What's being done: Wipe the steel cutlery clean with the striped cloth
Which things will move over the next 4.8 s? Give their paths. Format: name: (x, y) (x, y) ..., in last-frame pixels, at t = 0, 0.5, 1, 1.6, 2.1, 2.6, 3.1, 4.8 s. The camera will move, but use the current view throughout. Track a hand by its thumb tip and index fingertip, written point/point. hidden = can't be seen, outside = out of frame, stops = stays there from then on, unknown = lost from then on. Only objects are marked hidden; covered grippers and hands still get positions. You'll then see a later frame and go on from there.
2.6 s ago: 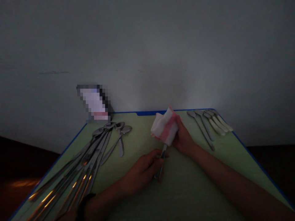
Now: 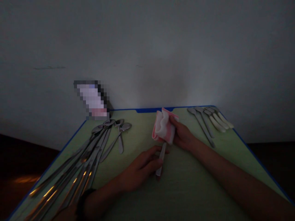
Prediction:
steel spoon: (164, 149) (166, 148) (169, 147) (169, 147) (165, 147) (170, 147) (168, 148) (168, 145)
left hand: (163, 162)/(169, 154) (163, 179)/(167, 170) (166, 178)/(161, 183) (170, 173)/(162, 166) (164, 168)/(158, 168) (169, 171)/(162, 166) (168, 170)/(165, 158) (165, 172)/(164, 166)
right hand: (170, 117)/(163, 117) (170, 116)/(164, 117) (170, 116)/(163, 116) (169, 117)/(163, 117) (170, 115)/(163, 117) (169, 116)/(163, 118) (166, 123)/(162, 120) unknown

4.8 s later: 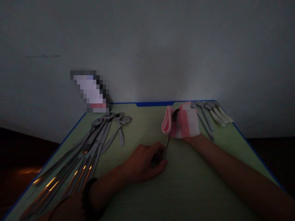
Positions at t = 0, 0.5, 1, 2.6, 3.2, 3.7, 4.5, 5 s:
left hand: (165, 163)/(164, 158) (165, 162)/(163, 157) (165, 162)/(163, 158) (166, 162)/(162, 160) (166, 163)/(162, 161) (166, 162)/(162, 161) (166, 163)/(162, 160) (162, 156)/(162, 154)

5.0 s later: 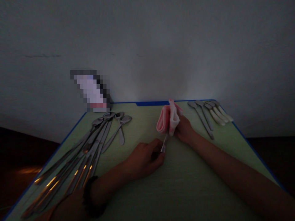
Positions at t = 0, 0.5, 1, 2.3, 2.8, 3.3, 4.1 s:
left hand: (163, 155)/(163, 153) (162, 152)/(159, 157) (161, 148)/(167, 142) (164, 155)/(169, 148) stops
right hand: (174, 109)/(170, 114) (170, 114)/(166, 114) (180, 107)/(172, 106) (169, 115)/(168, 111) (168, 115)/(166, 112) (167, 114)/(166, 112) (173, 108)/(167, 109)

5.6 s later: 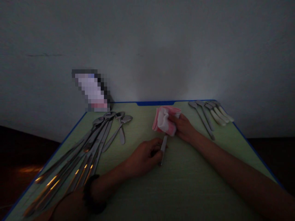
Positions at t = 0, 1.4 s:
right hand: (167, 115)/(166, 112) (172, 109)/(166, 110)

